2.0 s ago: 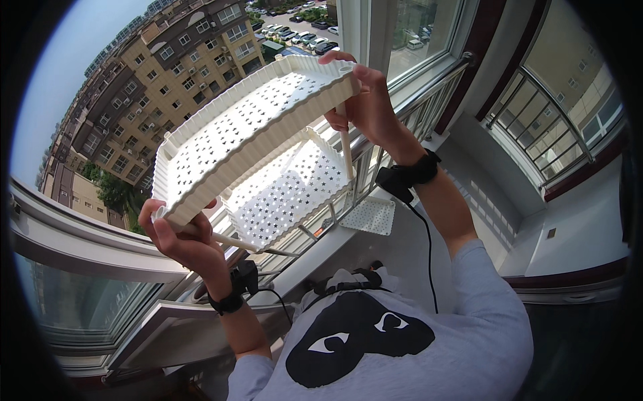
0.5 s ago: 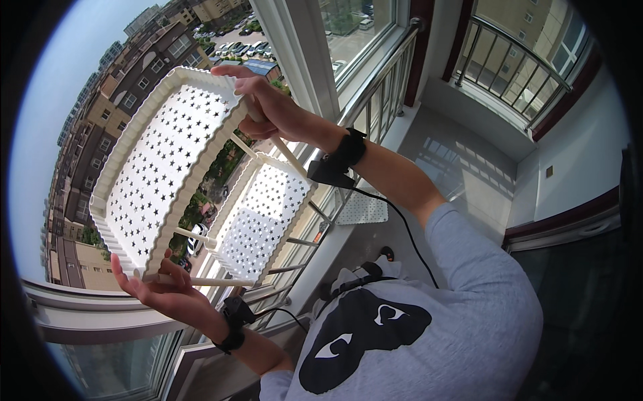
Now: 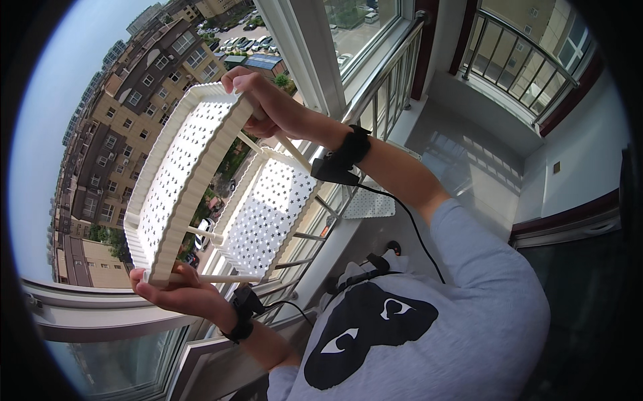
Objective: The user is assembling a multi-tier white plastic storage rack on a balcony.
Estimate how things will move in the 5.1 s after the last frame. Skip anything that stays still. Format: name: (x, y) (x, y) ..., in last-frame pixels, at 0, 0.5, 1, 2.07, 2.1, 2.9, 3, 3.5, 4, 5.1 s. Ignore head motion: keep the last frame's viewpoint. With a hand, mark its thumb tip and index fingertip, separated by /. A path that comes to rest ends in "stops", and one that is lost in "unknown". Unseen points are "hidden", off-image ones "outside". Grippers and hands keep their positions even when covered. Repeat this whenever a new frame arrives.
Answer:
white two-tier plastic storage rack: (219, 190) (205, 192) (200, 214) (203, 226) (203, 226) (173, 270) (177, 263) (195, 253) (211, 246) (214, 261)
left hand: (133, 285)/(139, 265) (139, 279)/(128, 257) (144, 279)/(144, 256) (153, 282)/(150, 254) (154, 282)/(150, 254) (186, 286)/(158, 259) (191, 286)/(159, 254) (152, 256)/(136, 241) (159, 224)/(171, 210) (162, 231)/(173, 218)
right hand: (242, 80)/(237, 93) (239, 88)/(213, 83) (256, 81)/(232, 89) (268, 84)/(237, 82) (269, 84)/(238, 81) (101, 249)/(100, 211) (118, 240)/(113, 196) (134, 236)/(134, 208) (135, 222)/(143, 206) (147, 229)/(156, 225)

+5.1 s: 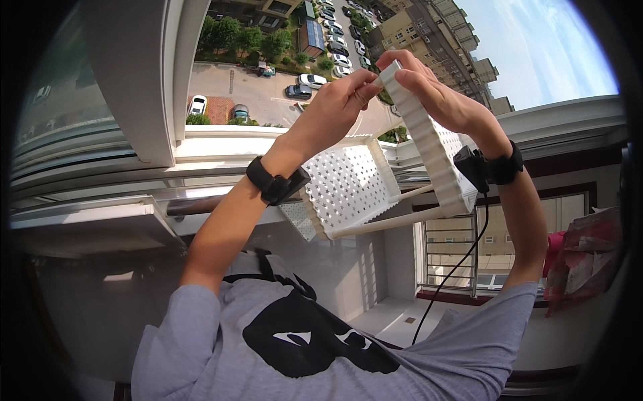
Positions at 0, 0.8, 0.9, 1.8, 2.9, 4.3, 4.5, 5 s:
white two-tier plastic storage rack: (387, 170) (404, 157) (391, 148) (370, 157) (354, 147) (425, 186) (422, 177) (405, 170)
left hand: (379, 87)/(374, 90) (374, 79)/(371, 89) (355, 75)/(353, 82) (218, 169)/(202, 127) (239, 82)/(230, 66) (493, 211)/(485, 170) (476, 202)/(467, 168) (450, 217)/(457, 180)
right hand: (406, 81)/(390, 81) (527, 211)/(509, 200) (465, 231)/(443, 237) (423, 249)/(396, 235) (454, 163)/(425, 131) (445, 227)/(429, 222) (436, 214)/(420, 210) (431, 231)/(413, 217)

